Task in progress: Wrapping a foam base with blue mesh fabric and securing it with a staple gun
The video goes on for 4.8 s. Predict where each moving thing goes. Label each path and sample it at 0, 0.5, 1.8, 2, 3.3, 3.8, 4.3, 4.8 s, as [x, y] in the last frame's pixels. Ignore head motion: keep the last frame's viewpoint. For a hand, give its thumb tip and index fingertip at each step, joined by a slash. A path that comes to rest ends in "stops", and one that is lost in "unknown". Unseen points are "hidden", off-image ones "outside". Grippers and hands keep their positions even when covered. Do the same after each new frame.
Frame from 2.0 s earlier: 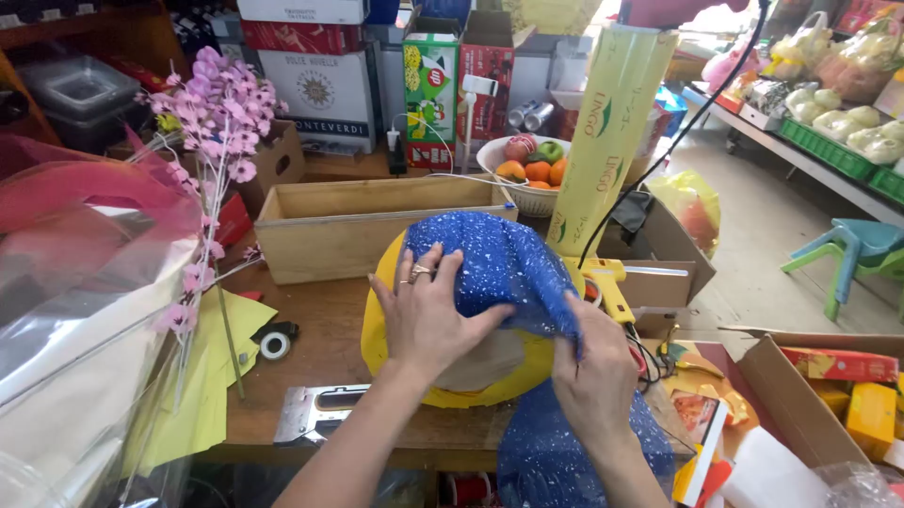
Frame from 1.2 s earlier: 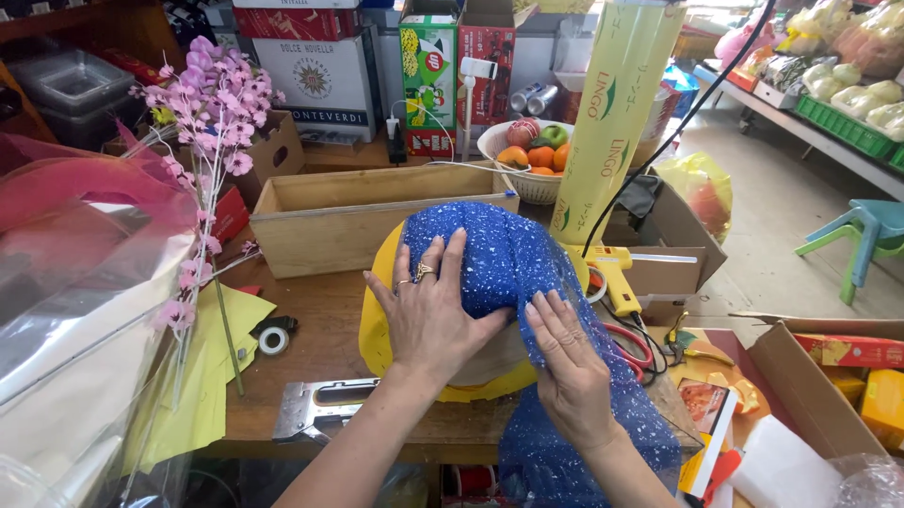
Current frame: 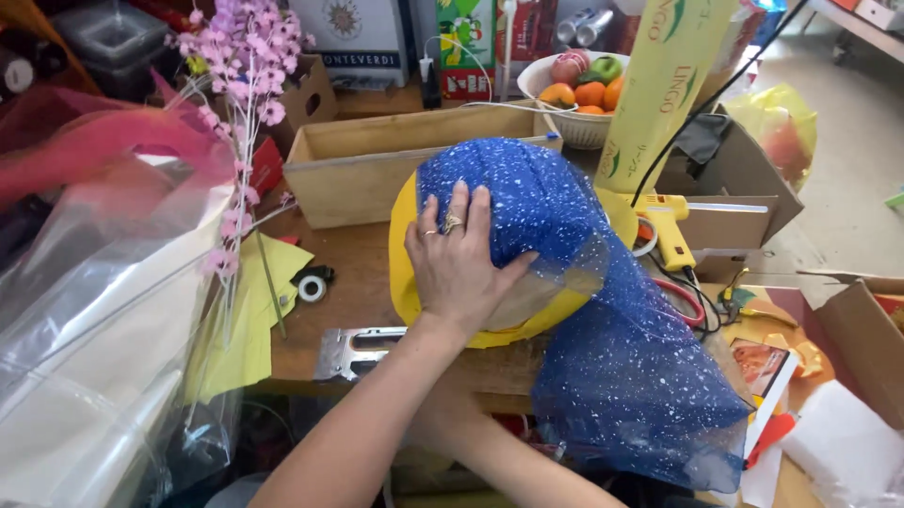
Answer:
round base with yellow rim: [494, 251] [498, 247] [454, 240] [434, 222] [447, 291] [441, 302] stops
blue speckled mesh fabric: [586, 289] [602, 286] [566, 267] [516, 275] [454, 344] [444, 348] [441, 340] [442, 356]
metal staple gun: [367, 356] [453, 426] [762, 367] [763, 323] [722, 353] stops
left hand: [534, 257]/[481, 189] [530, 253]/[478, 187] [435, 242]/[413, 170] [368, 213]/[346, 155] [364, 317]/[368, 313] [361, 340]/[349, 278] [354, 331]/[353, 299] [341, 363]/[353, 346]
right hand: [403, 395]/[400, 376] [519, 420]/[506, 434] [754, 382]/[772, 372] [744, 356]/[774, 341] [566, 336]/[573, 312] [540, 334]/[545, 271] [555, 335]/[549, 287] [563, 354]/[554, 342]

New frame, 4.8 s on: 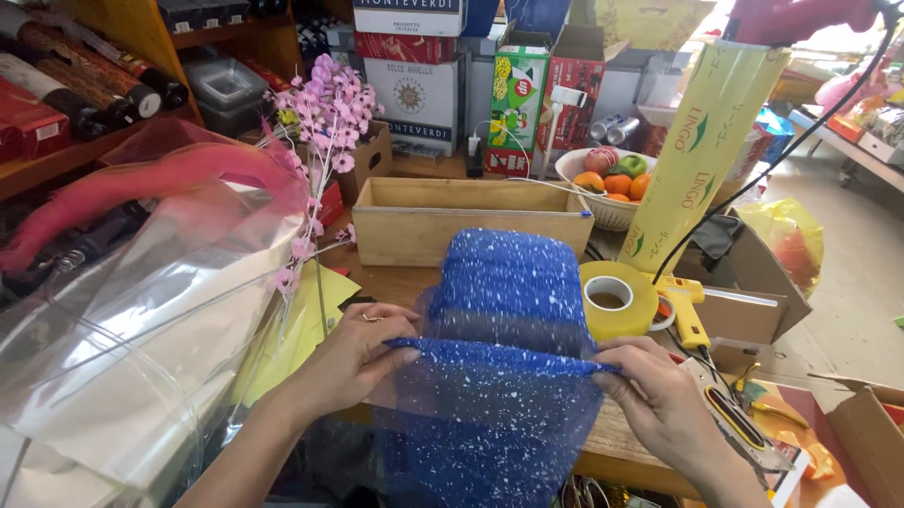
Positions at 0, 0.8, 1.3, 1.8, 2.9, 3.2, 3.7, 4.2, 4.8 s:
round base with yellow rim: [506, 322] [511, 335] [513, 330] [496, 309] [554, 300] [554, 301] [547, 299] [540, 299] [541, 295]
blue speckled mesh fabric: [497, 364] [503, 373] [509, 367] [484, 341] [514, 304] [517, 309] [505, 310] [506, 310] [504, 300]
metal staple gun: [732, 419] [732, 419] [732, 419] [732, 419] [732, 419] [719, 410] [625, 366] [592, 332] [563, 322]
left hand: [417, 357]/[426, 346] [430, 354]/[422, 360] [439, 347]/[437, 338] [422, 304]/[415, 277] [570, 290]/[498, 211] [573, 289]/[502, 212] [564, 293]/[493, 215] [558, 295]/[490, 215] [551, 303]/[489, 216]
right hand: [596, 375]/[589, 366] [601, 365]/[594, 365] [591, 341]/[577, 343] [548, 329]/[538, 332] [597, 340]/[599, 329] [684, 470]/[736, 436] [653, 423]/[637, 387] [624, 380]/[600, 343] [552, 347]/[565, 338]

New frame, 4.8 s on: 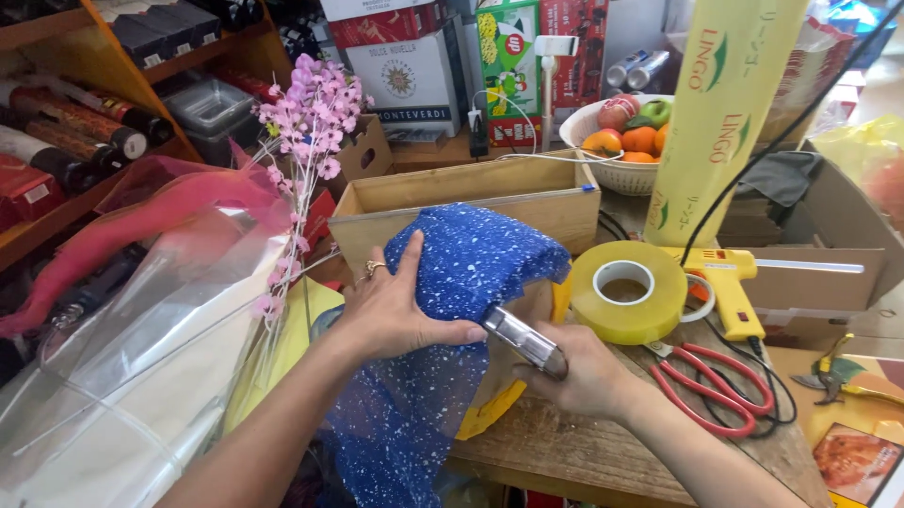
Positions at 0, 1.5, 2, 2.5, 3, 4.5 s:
round base with yellow rim: [473, 322] [512, 364] [504, 356] [499, 344] [496, 326] [433, 368]
blue speckled mesh fabric: [431, 332] [567, 347] [592, 354] [584, 342] [571, 351] [443, 397]
metal staple gun: [525, 341] outside [570, 415] [580, 397] hidden [762, 502]
left hand: [481, 334]/[415, 225] [529, 345]/[546, 308] [506, 364]/[537, 304] [501, 357]/[542, 309] [443, 293]/[461, 255] [368, 388]/[360, 328]
right hand: [515, 373]/[530, 360] outside [526, 449]/[576, 424] [548, 423]/[579, 426] unknown

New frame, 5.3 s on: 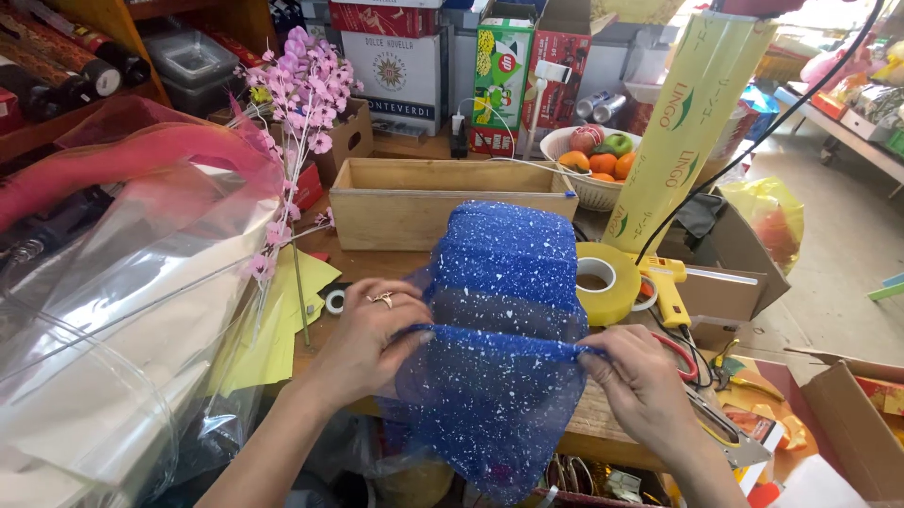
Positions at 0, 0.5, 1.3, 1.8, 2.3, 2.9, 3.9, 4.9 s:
round base with yellow rim: [503, 303] [503, 303] [505, 301] [507, 296] [544, 289] [551, 287] [543, 285] [552, 285]
blue speckled mesh fabric: [497, 346] [498, 340] [495, 334] [496, 326] [499, 309] [500, 307] [491, 307] [530, 310]
metal staple gun: [720, 430] [720, 430] [720, 430] [720, 430] [720, 430] [686, 408] [581, 334] [689, 378]
left hand: [431, 340]/[434, 331] [435, 306]/[431, 317] [433, 295]/[428, 289] [432, 289]/[432, 266] [548, 312]/[479, 210] [554, 299]/[484, 205] [546, 301]/[477, 203] [542, 274]/[478, 241]
right hand: [579, 358]/[574, 354] [588, 329]/[584, 341] [579, 313]/[572, 315] [561, 312]/[556, 315] [534, 298]/[534, 298] [659, 472]/[682, 416] [575, 366]/[576, 347] [656, 400]/[654, 382]

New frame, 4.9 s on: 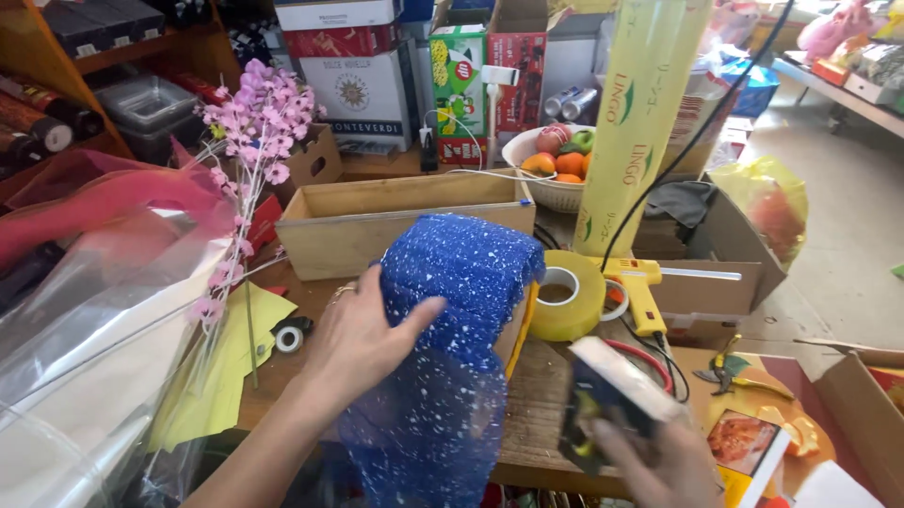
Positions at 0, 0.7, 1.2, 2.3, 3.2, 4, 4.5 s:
round base with yellow rim: [452, 313] [524, 382] [511, 363] [482, 355] [484, 351] [455, 316] [452, 313]
blue speckled mesh fabric: [438, 341] [562, 370] [577, 350] [560, 343] [555, 352] [491, 340] [473, 348]
metal staple gun: [614, 406] outside [582, 486] [565, 466] [516, 407] [767, 480] [596, 470]
left hand: [440, 302]/[385, 269] [528, 397]/[538, 366] [564, 386]/[598, 345] [488, 368]/[549, 288] [491, 363]/[565, 307] [375, 251]/[401, 226] [385, 238]/[397, 216]
right hand: [594, 428]/[599, 404] outside/[729, 495] [547, 507]/[590, 473] [527, 475]/[543, 452] [514, 407]/[539, 404] [736, 496]/[779, 505] [581, 401]/[573, 378]

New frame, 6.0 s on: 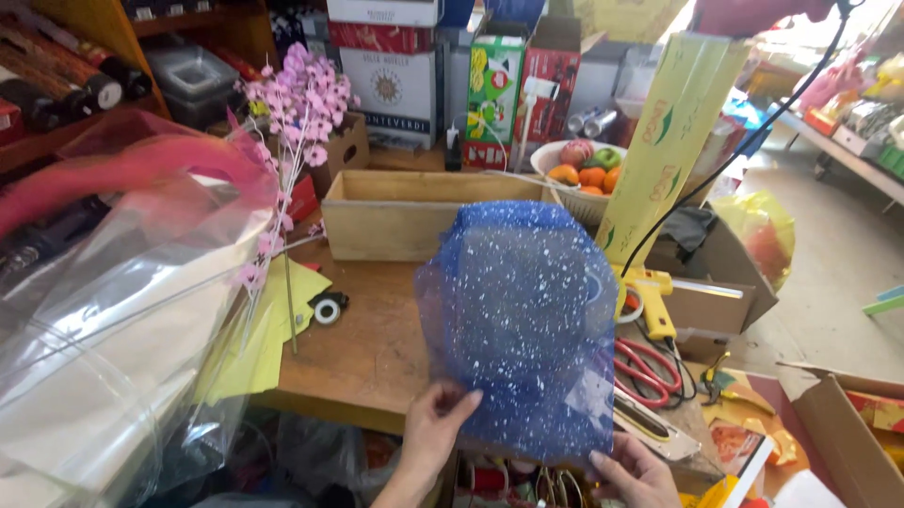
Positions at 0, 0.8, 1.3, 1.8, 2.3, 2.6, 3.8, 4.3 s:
round base with yellow rim: [516, 299] [516, 299] [516, 299] [516, 299] [516, 299] [546, 326] [562, 317] [535, 312]
blue speckled mesh fabric: [520, 332] [522, 324] [524, 322] [540, 349] [545, 358] [541, 358] [505, 314] [484, 317]
metal staple gun: [643, 426] [643, 426] [643, 426] [643, 426] [643, 426] [645, 424] [652, 417] [620, 405]
left hand: [477, 394]/[463, 395] [468, 307]/[449, 240] [458, 304]/[462, 284] [466, 333]/[466, 328] [462, 338]/[455, 340] [474, 334]/[476, 337] [538, 325]/[484, 219] [531, 326]/[473, 222]
right hand: [592, 456]/[592, 439] [600, 317]/[616, 259] [615, 319]/[607, 294] [632, 348]/[623, 343] [613, 335]/[610, 335] [610, 331]/[601, 329] [566, 430]/[606, 384] [608, 466]/[614, 434]

